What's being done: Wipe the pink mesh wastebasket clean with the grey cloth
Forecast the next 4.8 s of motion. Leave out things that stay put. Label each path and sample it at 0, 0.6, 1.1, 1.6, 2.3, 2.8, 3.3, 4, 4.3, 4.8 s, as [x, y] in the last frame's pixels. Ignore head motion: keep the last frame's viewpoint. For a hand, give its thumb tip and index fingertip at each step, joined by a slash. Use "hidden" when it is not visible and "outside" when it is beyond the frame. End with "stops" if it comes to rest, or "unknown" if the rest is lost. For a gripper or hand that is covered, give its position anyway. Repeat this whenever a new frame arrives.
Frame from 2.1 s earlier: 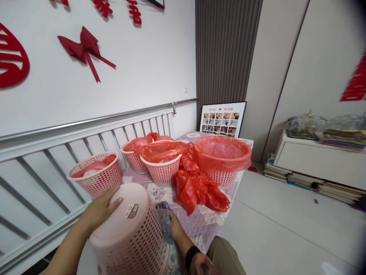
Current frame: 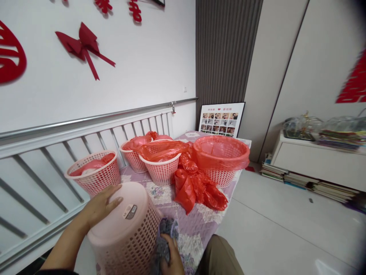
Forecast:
pink mesh wastebasket: [126, 233] [132, 230] [133, 231] [130, 227] [131, 227] [128, 228] [129, 228] [127, 228] [127, 228] [131, 225]
grey cloth: [165, 239] [165, 222] [164, 223] [162, 225] [160, 211] [163, 224] [163, 219] [161, 227] [161, 225] [144, 183]
left hand: [122, 196]/[121, 186] [129, 195]/[130, 183] [109, 195]/[102, 181] [122, 192]/[120, 183] [122, 192]/[120, 180] [122, 192]/[119, 182] [121, 192]/[119, 182] [121, 192]/[119, 182] [121, 193]/[119, 181] [123, 192]/[122, 180]
right hand: [164, 262]/[159, 234] [166, 224]/[162, 209] unknown

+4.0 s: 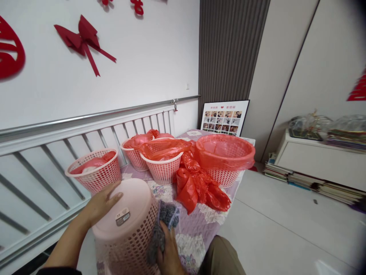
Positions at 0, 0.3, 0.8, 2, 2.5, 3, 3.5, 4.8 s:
pink mesh wastebasket: [128, 229] [128, 229] [131, 226] [135, 230] [130, 228] [129, 228] [128, 227] [132, 227]
grey cloth: [162, 228] [162, 226] [145, 183] [145, 185] [165, 219] [155, 203] [158, 222] [131, 186]
left hand: [121, 192]/[120, 182] [122, 193]/[119, 180] [123, 192]/[122, 179] [105, 195]/[100, 187] [106, 190]/[106, 184] unknown
right hand: [160, 249]/[160, 223] [163, 236]/[161, 214] [142, 179]/[136, 175] [143, 181]/[140, 177] [161, 213]/[160, 208] [153, 210]/[153, 193] [156, 232]/[156, 211] [127, 187]/[124, 177]

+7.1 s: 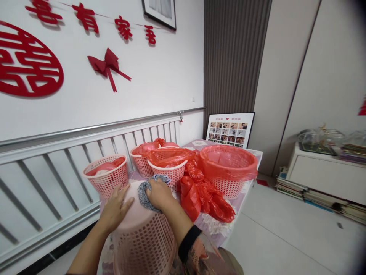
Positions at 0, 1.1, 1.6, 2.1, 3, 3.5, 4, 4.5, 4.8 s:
grey cloth: [149, 192] [171, 243] [148, 215] [168, 242] [167, 233] [160, 241] [148, 229] [157, 263] [169, 244]
left hand: [132, 196]/[129, 185] [139, 190]/[136, 183] stops
right hand: [146, 189]/[149, 185] [171, 241]/[169, 226] [143, 234]/[148, 206] [169, 246]/[169, 225] [168, 236]/[170, 218] [156, 267]/[159, 236] [142, 254]/[143, 224] outside/[145, 274] [171, 258]/[168, 233]

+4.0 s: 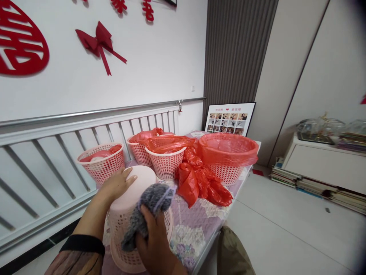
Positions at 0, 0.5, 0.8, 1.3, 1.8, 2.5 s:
grey cloth: [146, 212] [155, 244] [167, 227] [163, 217] [157, 215] [143, 247]
right hand: [140, 235]/[141, 206] [153, 261]/[144, 254] [170, 239]/[167, 217] [161, 239]/[160, 213] [157, 232]/[156, 206] [136, 269]/[129, 259]

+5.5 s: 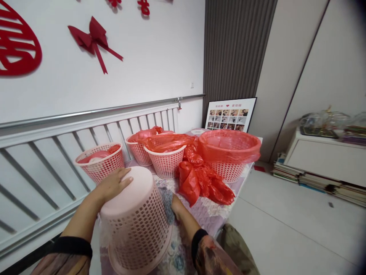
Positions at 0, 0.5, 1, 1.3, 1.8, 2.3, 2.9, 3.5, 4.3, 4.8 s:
grey cloth: [166, 205] [160, 206] [163, 216] [165, 222] [158, 217] [151, 216] [166, 236] [130, 236] [150, 198] [168, 221]
right hand: [163, 192]/[159, 193] [161, 213]/[160, 195] unknown

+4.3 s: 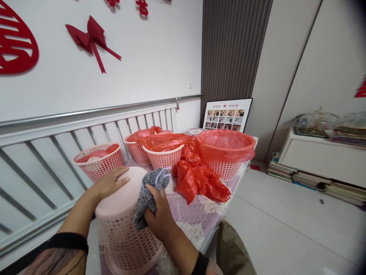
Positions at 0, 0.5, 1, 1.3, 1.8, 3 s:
pink mesh wastebasket: [128, 218] [129, 219] [130, 219] [132, 218] [137, 215] [136, 214]
grey cloth: [149, 196] [167, 218] [167, 218] [168, 219] [165, 211] [159, 203]
left hand: [130, 178]/[128, 169] [129, 177]/[128, 168] [143, 202]/[139, 183] [141, 202]/[141, 188] [135, 204]/[140, 193] [134, 203]/[139, 192]
right hand: [149, 209]/[148, 186] [169, 225]/[167, 206] [169, 226]/[167, 207] [169, 227]/[167, 208] [165, 217]/[166, 198] [156, 222]/[157, 198]

